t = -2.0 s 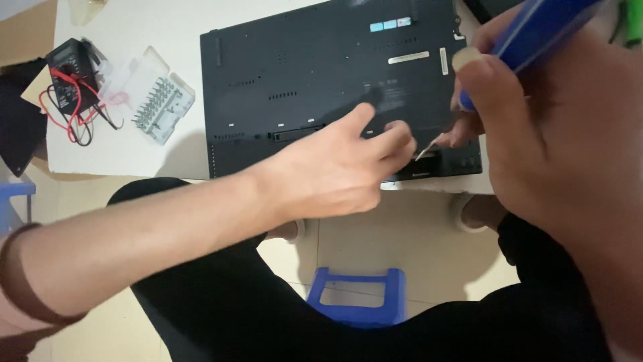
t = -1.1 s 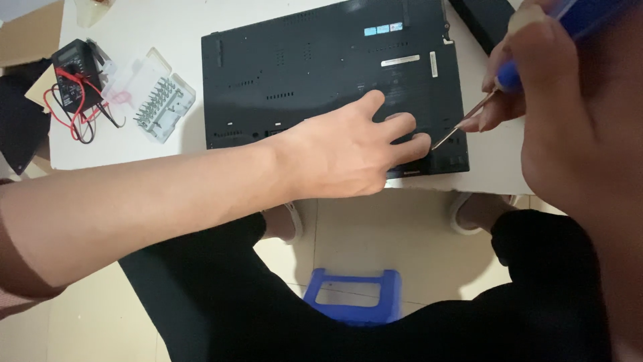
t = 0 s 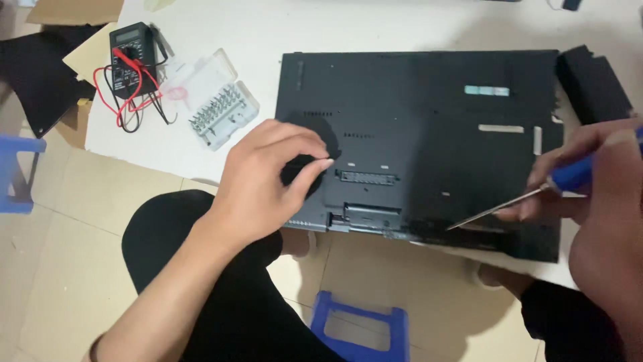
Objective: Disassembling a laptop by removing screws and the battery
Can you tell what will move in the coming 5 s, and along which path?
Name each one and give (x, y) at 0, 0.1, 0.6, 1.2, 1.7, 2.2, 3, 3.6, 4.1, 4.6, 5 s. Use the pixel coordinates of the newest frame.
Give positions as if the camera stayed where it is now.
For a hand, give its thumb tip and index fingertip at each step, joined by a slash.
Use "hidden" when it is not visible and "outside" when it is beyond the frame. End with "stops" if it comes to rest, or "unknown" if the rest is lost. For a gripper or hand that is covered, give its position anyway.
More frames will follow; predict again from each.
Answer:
blue-handled screwdriver: (575, 174) (551, 156) (503, 117) (534, 105) (564, 88) (577, 87) (575, 81) (581, 88) (571, 90) (562, 88) (558, 89)
left hand: (329, 157)/(326, 157) (323, 141)/(323, 141) (340, 125)/(340, 125) (359, 131)/(356, 133) (392, 140)/(389, 143) (412, 137)/(414, 140) (423, 167)/(413, 140) (424, 165)/(417, 146) (422, 163)/(414, 146) (413, 143)/(417, 145) (418, 142)/(417, 143)
right hand: (603, 133)/(564, 150) (580, 112)/(543, 134) (524, 73)/(489, 102) (559, 62)/(521, 91) (571, 52)/(543, 80) (585, 51)/(548, 82) (578, 50)/(553, 76) (575, 57)/(552, 80) (570, 60)/(551, 81) (573, 58)/(546, 84) (571, 58)/(543, 82)

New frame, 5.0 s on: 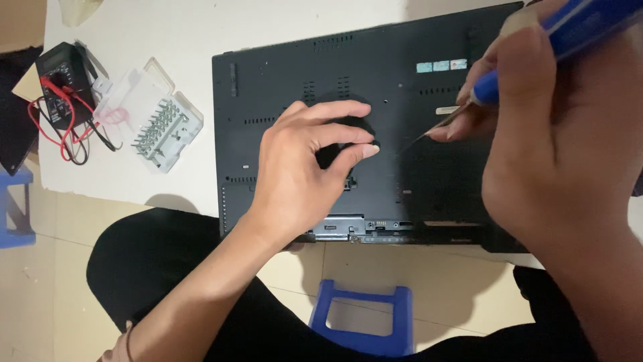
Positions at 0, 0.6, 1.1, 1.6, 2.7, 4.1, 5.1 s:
blue-handled screwdriver: (510, 72) (520, 64) (521, 63) (518, 68) (561, 84) (561, 90) hidden
tiny screw: (377, 144) (371, 140) (380, 137) hidden hidden hidden (369, 133)
left hand: (373, 141)/(372, 143) (367, 140)/(367, 135) (374, 136)/(369, 142) (368, 139)/(361, 151) (371, 159)/(371, 150) (376, 157)/(365, 158) (360, 130)/(358, 138)
right hand: (517, 35)/(494, 63) (543, 17)/(496, 63) (529, 24)/(501, 47) (535, 26)/(500, 53) (573, 44)/(540, 63) (583, 55)/(541, 71) unknown

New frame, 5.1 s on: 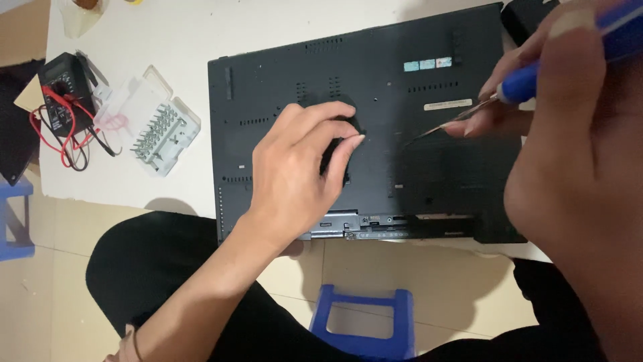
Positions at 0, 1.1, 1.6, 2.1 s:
left hand: (355, 130)/(352, 138) (358, 132)/(356, 137) (364, 147)/(367, 148) (349, 157)/(353, 157)

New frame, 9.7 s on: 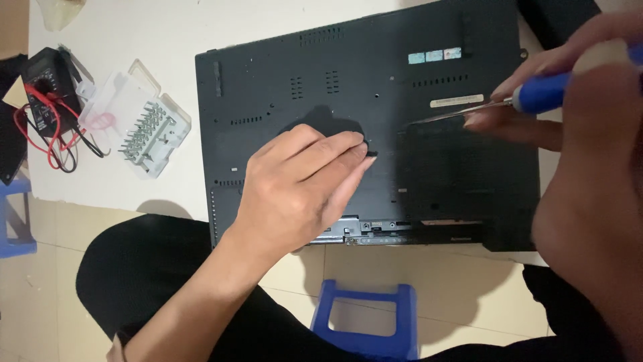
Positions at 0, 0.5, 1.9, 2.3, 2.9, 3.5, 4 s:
blue-handled screwdriver: (551, 93) (542, 94) hidden (473, 99) (480, 100) stops
left hand: (372, 156)/(361, 155) (376, 157)/(360, 150) (376, 163)/(344, 125) (371, 164)/(344, 132) (371, 167)/(347, 133) (369, 162)/(352, 143) (367, 162)/(353, 145)
right hand: (529, 139)/(499, 103) (549, 72)/(524, 64) unknown

